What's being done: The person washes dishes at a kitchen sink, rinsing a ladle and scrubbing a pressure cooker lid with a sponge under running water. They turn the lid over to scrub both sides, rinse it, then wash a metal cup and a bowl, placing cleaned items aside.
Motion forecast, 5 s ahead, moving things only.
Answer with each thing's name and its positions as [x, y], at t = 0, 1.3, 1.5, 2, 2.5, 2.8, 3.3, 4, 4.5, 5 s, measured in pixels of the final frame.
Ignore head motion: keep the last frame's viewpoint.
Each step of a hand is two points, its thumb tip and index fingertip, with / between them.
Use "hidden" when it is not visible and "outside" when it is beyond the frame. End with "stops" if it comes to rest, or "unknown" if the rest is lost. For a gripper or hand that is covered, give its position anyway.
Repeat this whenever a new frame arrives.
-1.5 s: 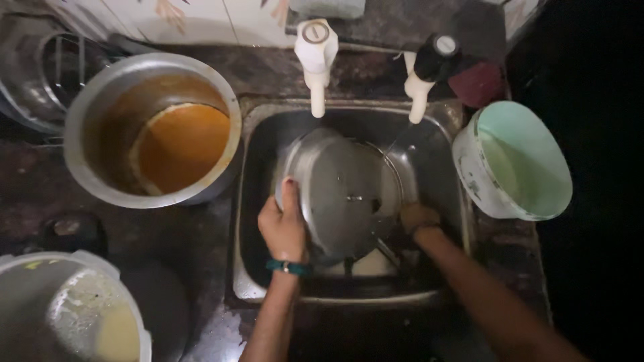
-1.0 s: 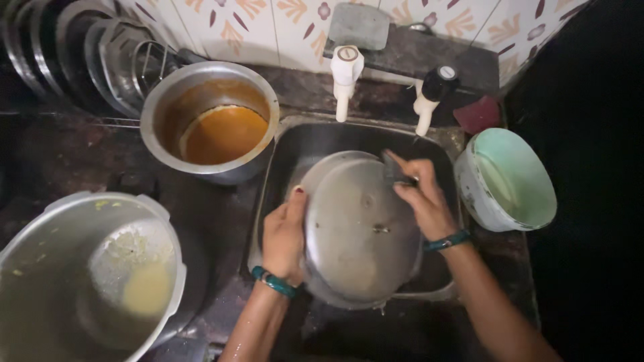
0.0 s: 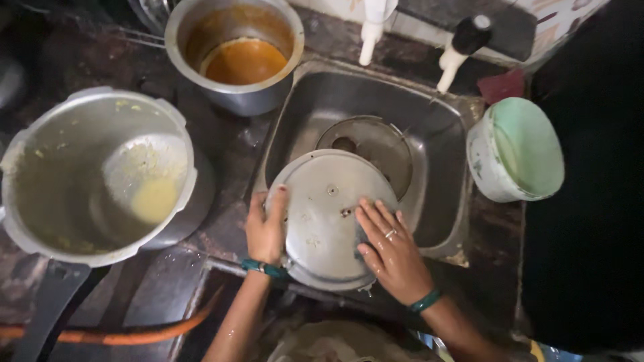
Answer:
aluminium pressure cooker lid: [334, 219] [325, 236] [326, 235] [328, 236] [328, 237] [329, 234] [328, 232] [329, 233] [338, 226] [336, 226]
dark green scrub sponge: hidden hidden [517, 121] [484, 136] [525, 137] [375, 207] [353, 193] [366, 212] [307, 264] [318, 261]
left hand: [282, 189]/[276, 195] [340, 225]/[311, 173] [340, 224]/[311, 176] [341, 227]/[312, 179] [342, 226]/[311, 180] [313, 203]/[313, 181] [313, 196]/[317, 180] [316, 197]/[319, 178] [301, 190]/[314, 177] [303, 194]/[317, 178]
right hand: [363, 245]/[362, 207] [457, 218]/[445, 198] [516, 133]/[520, 128] [493, 136]/[484, 122] [518, 144]/[515, 125] [381, 204]/[377, 194] [360, 237]/[350, 202] [354, 226]/[349, 203] [331, 267]/[316, 252] [333, 273]/[319, 261]

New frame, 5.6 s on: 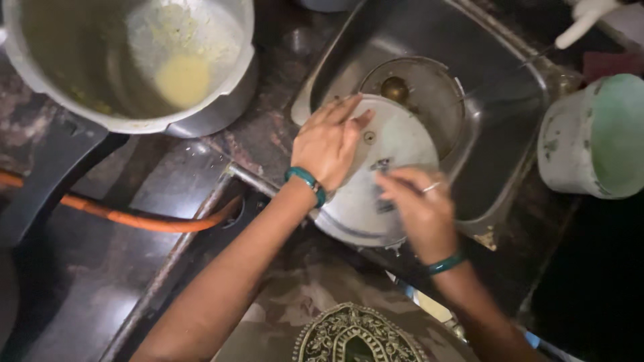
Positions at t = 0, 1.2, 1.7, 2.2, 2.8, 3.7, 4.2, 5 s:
aluminium pressure cooker lid: [372, 169] [368, 176] [370, 175] [375, 169] [375, 169] [385, 172] [443, 167] [409, 162]
dark green scrub sponge: [384, 191] [377, 176] [379, 154] [354, 204] [350, 209] [418, 170] [482, 133] hidden
left hand: [353, 123]/[370, 114] [365, 218]/[353, 121] [361, 219]/[335, 124] [336, 222]/[315, 123] [333, 225]/[313, 121] [336, 226]/[314, 116] [465, 176]/[437, 153] [371, 201]/[356, 174]
right hand: [385, 193]/[371, 176] [395, 190]/[380, 165] [385, 147]/[401, 148] [341, 217]/[332, 185] [342, 211]/[341, 173] [410, 84]/[407, 100] [497, 136]/[497, 102] [505, 122]/[478, 110]

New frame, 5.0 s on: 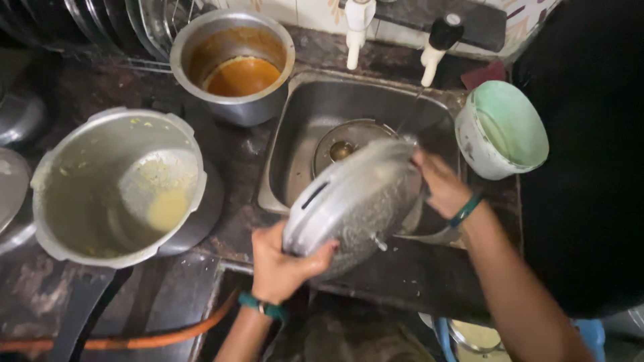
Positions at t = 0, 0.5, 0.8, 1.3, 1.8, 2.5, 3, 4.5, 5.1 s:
aluminium pressure cooker lid: [352, 206] [352, 230] [384, 209] [392, 222] [366, 213] [356, 193] [370, 190] [364, 171] [363, 161]
dark green scrub sponge: hidden hidden [423, 154] [408, 169] [425, 180] [395, 173] hidden [354, 205] [356, 169]
left hand: [335, 248]/[318, 231] [334, 282]/[307, 254] [364, 255]/[342, 224] [373, 217]/[353, 208] [303, 191]/[307, 213] [311, 157]/[309, 176] [316, 159]/[320, 182] [322, 168]/[326, 149] [343, 158]/[343, 142]
right hand: [412, 149]/[394, 147] [406, 174]/[389, 169] [404, 178]/[410, 167] [381, 193]/[388, 167] [413, 180]/[412, 172] [384, 181]/[396, 146] [341, 206]/[343, 175] [340, 219]/[344, 201] [339, 181]/[344, 168]

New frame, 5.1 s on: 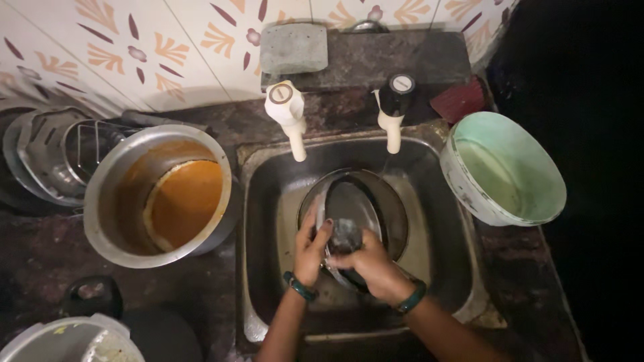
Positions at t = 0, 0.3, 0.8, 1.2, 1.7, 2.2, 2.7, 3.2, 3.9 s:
aluminium pressure cooker lid: [350, 223] [353, 226] [351, 244] [352, 246] [352, 246] [352, 246] [352, 246] [355, 245] [362, 232]
dark green scrub sponge: [345, 235] [345, 220] [380, 171] [387, 184] [395, 199] [402, 213] [390, 190] [363, 198] [329, 259]
black rubber gasket ring: [355, 229] [356, 226] [379, 209] [368, 201] [354, 216] [355, 231] [289, 220] [283, 231] [283, 231]
left hand: [327, 224]/[322, 202] [323, 224]/[316, 201] [318, 255]/[299, 223] [366, 165]/[357, 160] [327, 139]/[325, 160] [337, 162]/[332, 169] [288, 222]/[281, 191] [312, 235]/[305, 225] [310, 221]/[311, 222]
right hand: [330, 258]/[332, 236] [325, 223]/[321, 221] [371, 175]/[368, 176] [374, 161]/[379, 174] [372, 207]/[379, 210] [388, 211]/[399, 213] [404, 168]/[383, 173] [355, 195]/[357, 196] [335, 262]/[324, 256]

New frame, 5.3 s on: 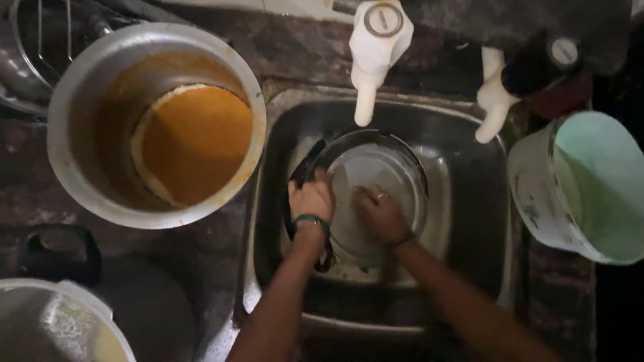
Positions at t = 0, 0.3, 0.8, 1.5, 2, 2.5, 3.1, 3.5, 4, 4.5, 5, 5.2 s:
aluminium pressure cooker lid: [369, 201] [374, 203] [375, 202] [370, 200] [373, 200] [371, 203] [366, 206] [367, 204] [365, 203] [356, 206] [342, 196] [341, 201]
dark green scrub sponge: [360, 199] [365, 207] hidden hidden [341, 233] [343, 176] [348, 210] [372, 191] [369, 236] hidden hidden hidden
steel ladle: [414, 263] [414, 263] [414, 263] [414, 263] [414, 263] [414, 263] [414, 263] [414, 263] [397, 249] [381, 235] [419, 215] [434, 203]
left hand: [328, 178]/[323, 180] [333, 176]/[327, 178] [340, 168]/[329, 172] [335, 183]/[325, 171] [335, 173]/[324, 171] [322, 174]/[317, 176] [315, 181]/[312, 178] [323, 176]/[316, 181] [311, 169]/[307, 171] [300, 172]/[296, 163] [288, 161]/[283, 151] [291, 173]/[283, 157]
right hand: [357, 202]/[356, 191] [359, 205]/[360, 192] [387, 234]/[384, 213] [404, 179]/[405, 164] [335, 223]/[330, 212] [343, 189]/[339, 179] [359, 216]/[346, 210] [366, 186]/[370, 175] [366, 233]/[364, 216] [379, 248]/[388, 227] [434, 231]/[440, 243] [451, 230]/[452, 245]

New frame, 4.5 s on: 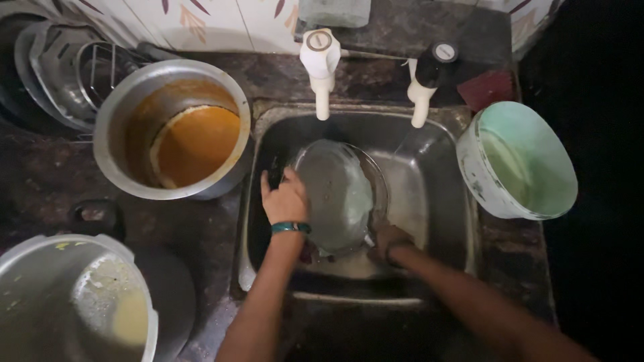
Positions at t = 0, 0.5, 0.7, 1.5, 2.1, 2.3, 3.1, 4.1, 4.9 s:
aluminium pressure cooker lid: [332, 197] [318, 186] [322, 198] [314, 202] stops
dark green scrub sponge: hidden hidden hidden [378, 181] [428, 150] [428, 136] hidden [490, 84] [485, 116]
steel ladle: [370, 239] [401, 217] [413, 204] [371, 222] [356, 209] [377, 182] [364, 211] [357, 175] [371, 157]
left hand: [289, 180]/[286, 173] [279, 171]/[274, 163] [284, 185]/[276, 171] [373, 212]/[378, 216] [364, 207]/[360, 203] [369, 195]/[368, 198] [319, 132]/[322, 140] [384, 160]/[390, 150] [389, 174]/[397, 176]
right hand: [369, 252]/[378, 233] [416, 230]/[424, 241] [430, 226]/[434, 242] [379, 193]/[386, 167] [409, 126]/[414, 141] [428, 120]/[412, 127] [364, 211]/[370, 235] [485, 96]/[502, 74] [385, 140]/[383, 138]

